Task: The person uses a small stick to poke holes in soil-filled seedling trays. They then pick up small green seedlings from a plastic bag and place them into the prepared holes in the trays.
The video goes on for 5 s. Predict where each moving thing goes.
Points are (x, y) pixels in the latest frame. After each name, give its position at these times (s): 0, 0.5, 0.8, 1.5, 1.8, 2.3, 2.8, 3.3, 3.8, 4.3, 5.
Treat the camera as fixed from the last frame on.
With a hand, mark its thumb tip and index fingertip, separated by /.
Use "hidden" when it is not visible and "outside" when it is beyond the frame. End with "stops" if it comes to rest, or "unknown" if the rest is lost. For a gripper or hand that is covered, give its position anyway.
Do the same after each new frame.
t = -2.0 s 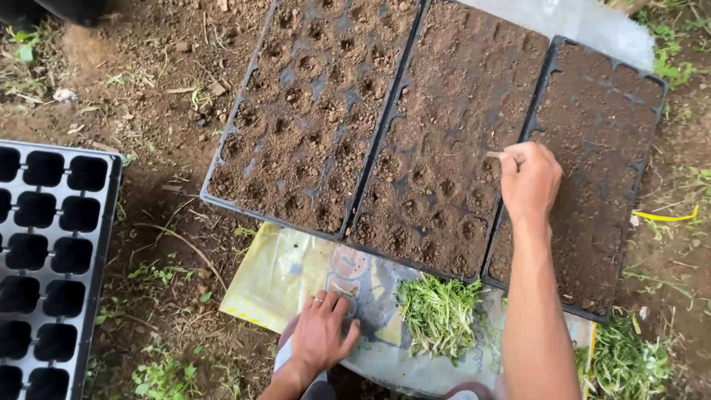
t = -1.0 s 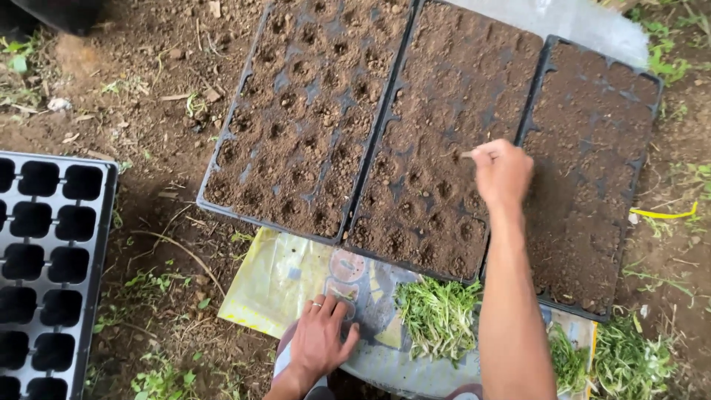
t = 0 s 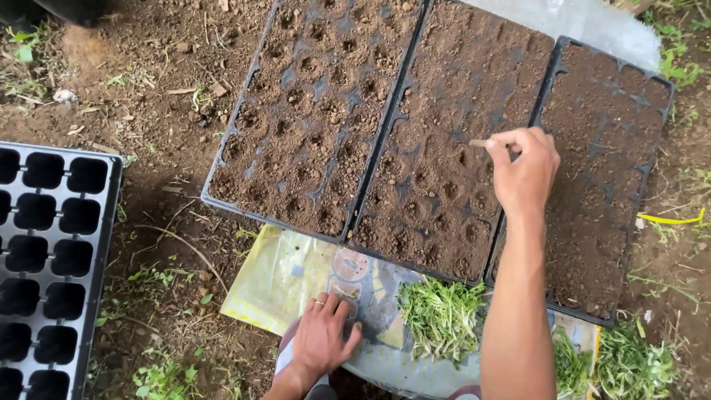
small wooden stick: (481, 143) (463, 133) (453, 140) (449, 135) (450, 139) (403, 135) (413, 131) (402, 130) (418, 119) (443, 74) (435, 78)
right hand: (490, 141)/(492, 144) (468, 127)/(471, 131) (460, 133)/(455, 136) (462, 130)/(455, 138) (465, 135)/(448, 139) (402, 131)/(401, 137) (414, 123)/(410, 134) (405, 134)/(405, 141) (423, 111)/(421, 123) (450, 69)/(453, 73) (444, 70)/(434, 83)

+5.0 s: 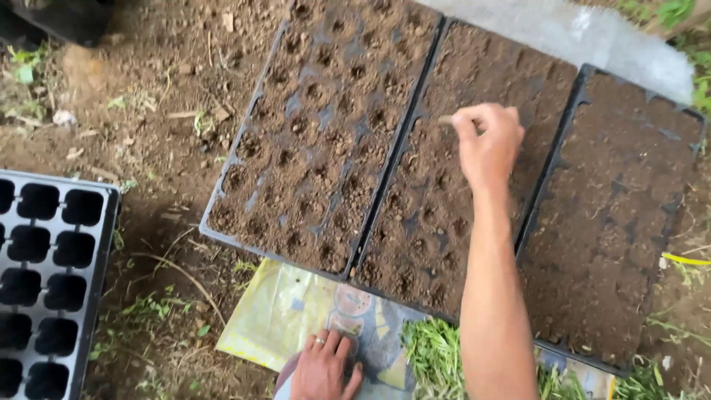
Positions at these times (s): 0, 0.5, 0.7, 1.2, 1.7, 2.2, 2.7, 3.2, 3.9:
small wooden stick: (449, 119) (433, 132) (435, 136) (492, 132) (468, 143) (462, 146) (511, 140) (517, 152) (493, 161)
right hand: (459, 111)/(447, 123) (429, 127)/(430, 136) (431, 129)/(429, 141) (500, 128)/(498, 131) (473, 139)/(467, 145) (467, 143)/(463, 150) (528, 138)/(522, 141) (535, 150)/(525, 158) (496, 160)/(492, 166)

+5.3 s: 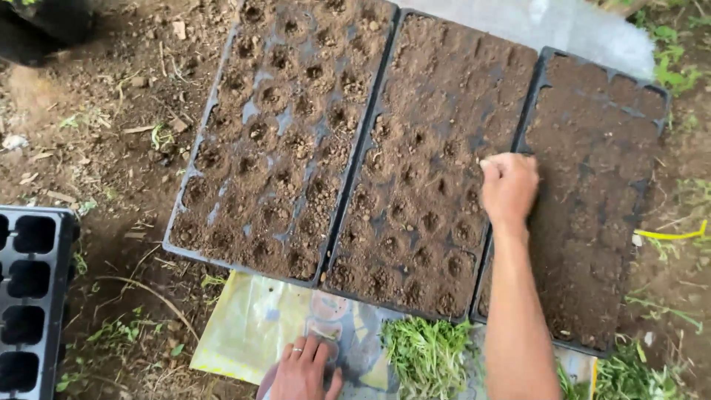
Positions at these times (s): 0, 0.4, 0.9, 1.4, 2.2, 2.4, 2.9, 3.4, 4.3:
small wooden stick: (483, 162) (498, 159) (526, 141) (512, 119) (513, 117) (504, 129) (513, 104) (466, 121) (468, 115)
left hand: (340, 371)/(325, 357) (338, 368)/(322, 354) (336, 372)/(322, 357) (337, 370)/(320, 360) (337, 370)/(321, 356) (337, 362)/(318, 357) (339, 364)/(319, 360) (340, 365)/(320, 361) (337, 357)/(317, 359)
right hand: (488, 161)/(485, 167) (509, 152)/(496, 156) (541, 138)/(537, 142) (522, 112)/(515, 119) (526, 113)/(519, 119) (513, 121)/(504, 126) (529, 96)/(539, 96) (466, 117)/(471, 119) (477, 108)/(474, 118)

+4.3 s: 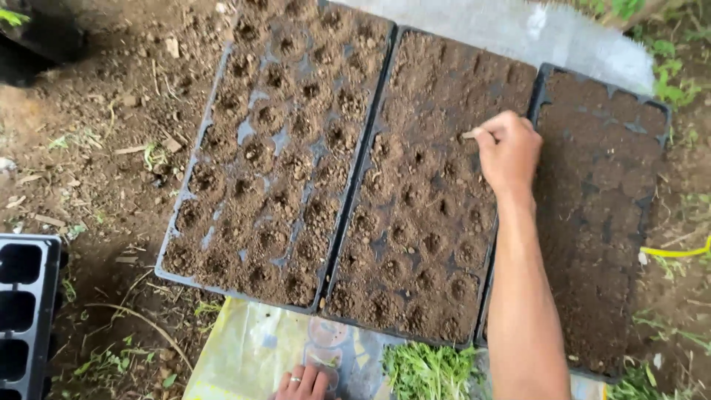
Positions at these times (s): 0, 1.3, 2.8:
small wooden stick: (471, 134) (436, 126) (412, 94)
left hand: (338, 385)/(318, 386) (330, 370)/(320, 390) (319, 367)/(318, 384)
right hand: (480, 128)/(478, 138) (440, 117)/(444, 127) (419, 94)/(418, 103)

